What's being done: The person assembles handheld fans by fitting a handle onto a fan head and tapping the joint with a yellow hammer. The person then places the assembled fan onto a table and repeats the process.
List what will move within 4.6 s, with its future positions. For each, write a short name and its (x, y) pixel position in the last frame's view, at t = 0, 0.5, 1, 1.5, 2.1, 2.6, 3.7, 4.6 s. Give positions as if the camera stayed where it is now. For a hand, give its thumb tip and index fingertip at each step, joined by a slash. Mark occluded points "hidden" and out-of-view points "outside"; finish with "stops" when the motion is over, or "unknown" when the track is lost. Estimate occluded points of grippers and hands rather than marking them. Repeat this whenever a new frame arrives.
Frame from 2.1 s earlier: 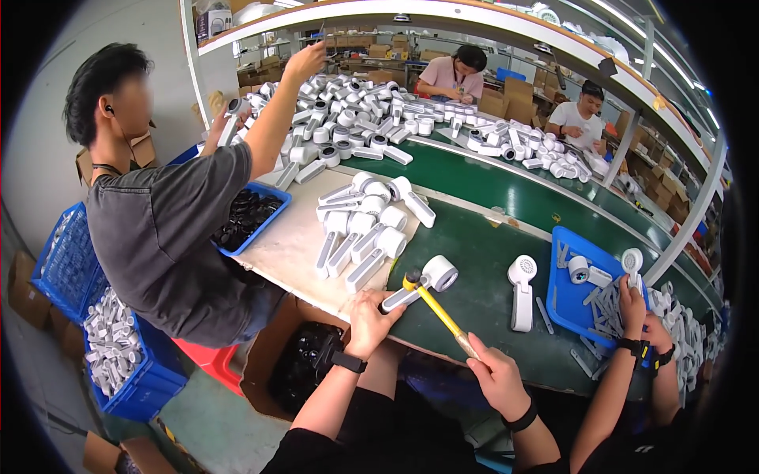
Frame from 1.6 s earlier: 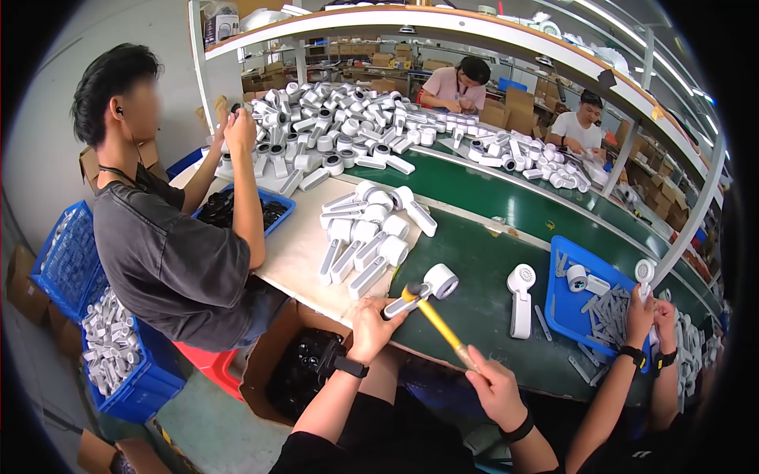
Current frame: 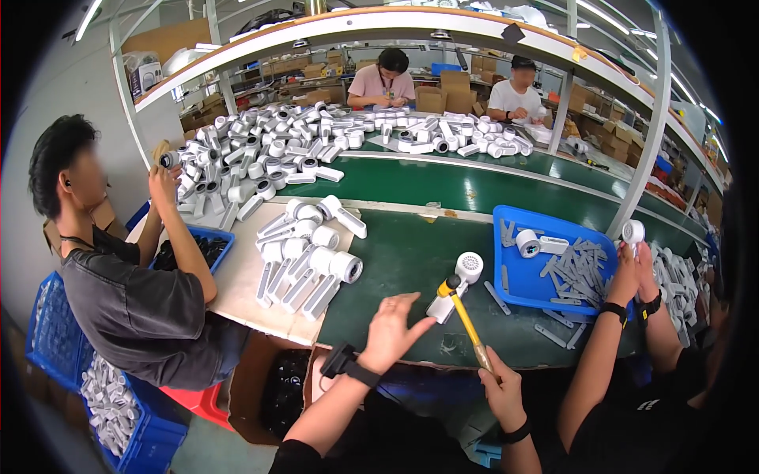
yellow hammer: (466, 320) (467, 328) (430, 337) (430, 337) (414, 329) (414, 334) (452, 326) (399, 332)
white handheld fan: (458, 284) (438, 302) (416, 314) (413, 316) (413, 315) (413, 314) (394, 314) (380, 304)
left hand: (429, 319)/(415, 295) (416, 325)/(412, 309) (392, 330)/(382, 320) (393, 330)/(383, 319) (383, 336)/(373, 326) (383, 336)/(373, 327) (361, 321)/(367, 312) (364, 330)/(355, 320)
right hand: (482, 374)/(488, 349) (481, 385)/(486, 356) (467, 386)/(469, 356) (463, 387)/(462, 359) (449, 386)/(447, 356) (453, 388)/(450, 360) (476, 382)/(477, 352) (438, 376)/(434, 349)

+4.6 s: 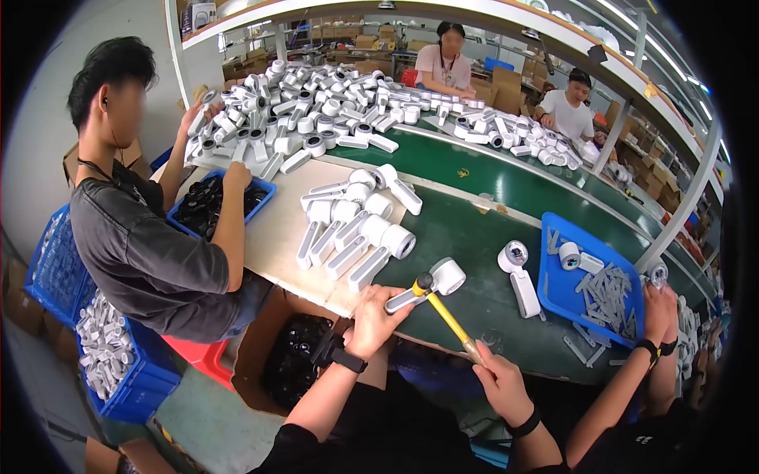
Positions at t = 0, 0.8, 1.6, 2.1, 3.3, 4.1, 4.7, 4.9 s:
yellow hammer: (449, 319) (463, 308) (513, 331) (497, 329) (479, 338) (468, 333) (456, 344) (495, 336)
white handheld fan: (429, 286) (423, 285) (406, 261) stops
white handheld fan: (518, 275) (518, 275) (498, 276) (480, 308) stops
left hand: (408, 309)/(401, 298) (404, 304)/(398, 290) (491, 321)/(478, 283) (441, 314)/(439, 287) (438, 326)/(433, 310) stops
right hand: (478, 370)/(481, 341) (487, 361)/(492, 332) (524, 377)/(531, 355) (507, 386)/(516, 360) (500, 395)/(506, 366) (491, 390)/(495, 362) (489, 396)/(494, 368) (509, 394)/(517, 367)

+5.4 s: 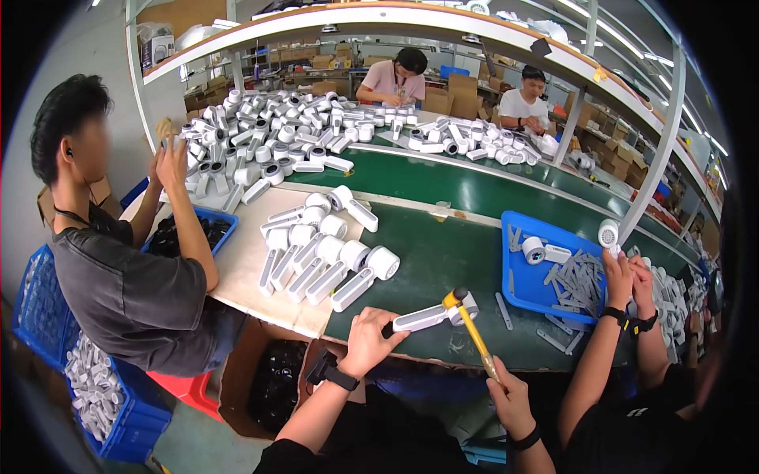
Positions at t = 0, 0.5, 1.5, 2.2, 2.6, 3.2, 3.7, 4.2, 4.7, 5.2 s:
yellow hammer: (474, 333) (458, 331) (407, 345) (443, 320) (477, 329) (510, 327) (518, 328) (528, 343) stops
white handheld fan: (366, 277) (366, 277) (366, 277) (387, 286) (375, 259) stops
white handheld fan: (439, 314) (407, 304) (407, 297) (390, 284) (376, 258) stops
white handheld fan: (546, 252) (546, 252) (546, 252) (546, 252) (546, 252) (546, 252) (544, 262) (506, 254) (438, 296) (434, 294)
gray plastic handle strip: (503, 312) (503, 312) (503, 312) (503, 312) (503, 312) (503, 312) (503, 312) (503, 312) (503, 312) (492, 342)
left hand: (405, 333)/(399, 322) (377, 324)/(376, 316) (390, 324)/(379, 313) (373, 311)/(364, 299) (358, 278)/(351, 261) (526, 269)/(531, 248) (534, 272)/(537, 254) (489, 252)/(497, 241) (441, 293)/(455, 293) (486, 346)/(487, 336)
right hand: (493, 385)/(498, 358) (481, 388)/(483, 359) (452, 389)/(449, 361) (467, 372)/(472, 346) (487, 382)/(496, 359) (502, 375)/(513, 355) (504, 378)/(510, 359) (511, 391)/(519, 370) (514, 396)/(524, 374) (512, 403)/(522, 378)

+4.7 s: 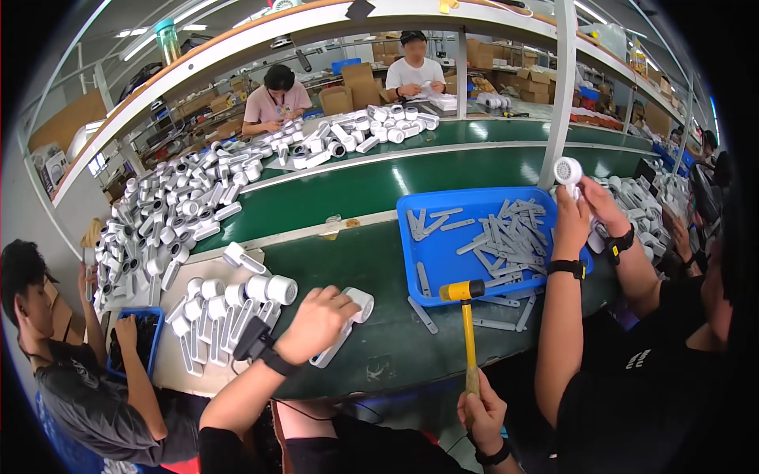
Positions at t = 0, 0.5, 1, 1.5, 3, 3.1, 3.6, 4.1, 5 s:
yellow hammer: (470, 334) (462, 341) (414, 348) (387, 359) (354, 357) (360, 345) (360, 344) (344, 359) (324, 379)
white handheld fan: (344, 322) (343, 320) (349, 315) (326, 352) (332, 349) (333, 349) (336, 348) (326, 352) (332, 349)
gray plastic handle strip: (422, 314) (425, 346) (363, 358) (294, 366) (310, 359) (311, 359) (314, 359) (302, 368) (306, 366)
left hand: (341, 322)/(357, 316) (420, 352)/(416, 342) (342, 341)/(323, 335) (303, 371)/(291, 354) (315, 361)/(310, 350) (315, 362)/(311, 351) (318, 358)/(315, 352) (306, 378)/(295, 366) (304, 383)/(291, 369)
right hand: (469, 397)/(473, 368) (466, 408)/(469, 377) (431, 413)/(430, 382) (415, 422)/(410, 389) (404, 403)/(395, 374) (405, 402)/(396, 373) (410, 397)/(399, 368) (401, 409)/(389, 378) (379, 423)/(360, 398)

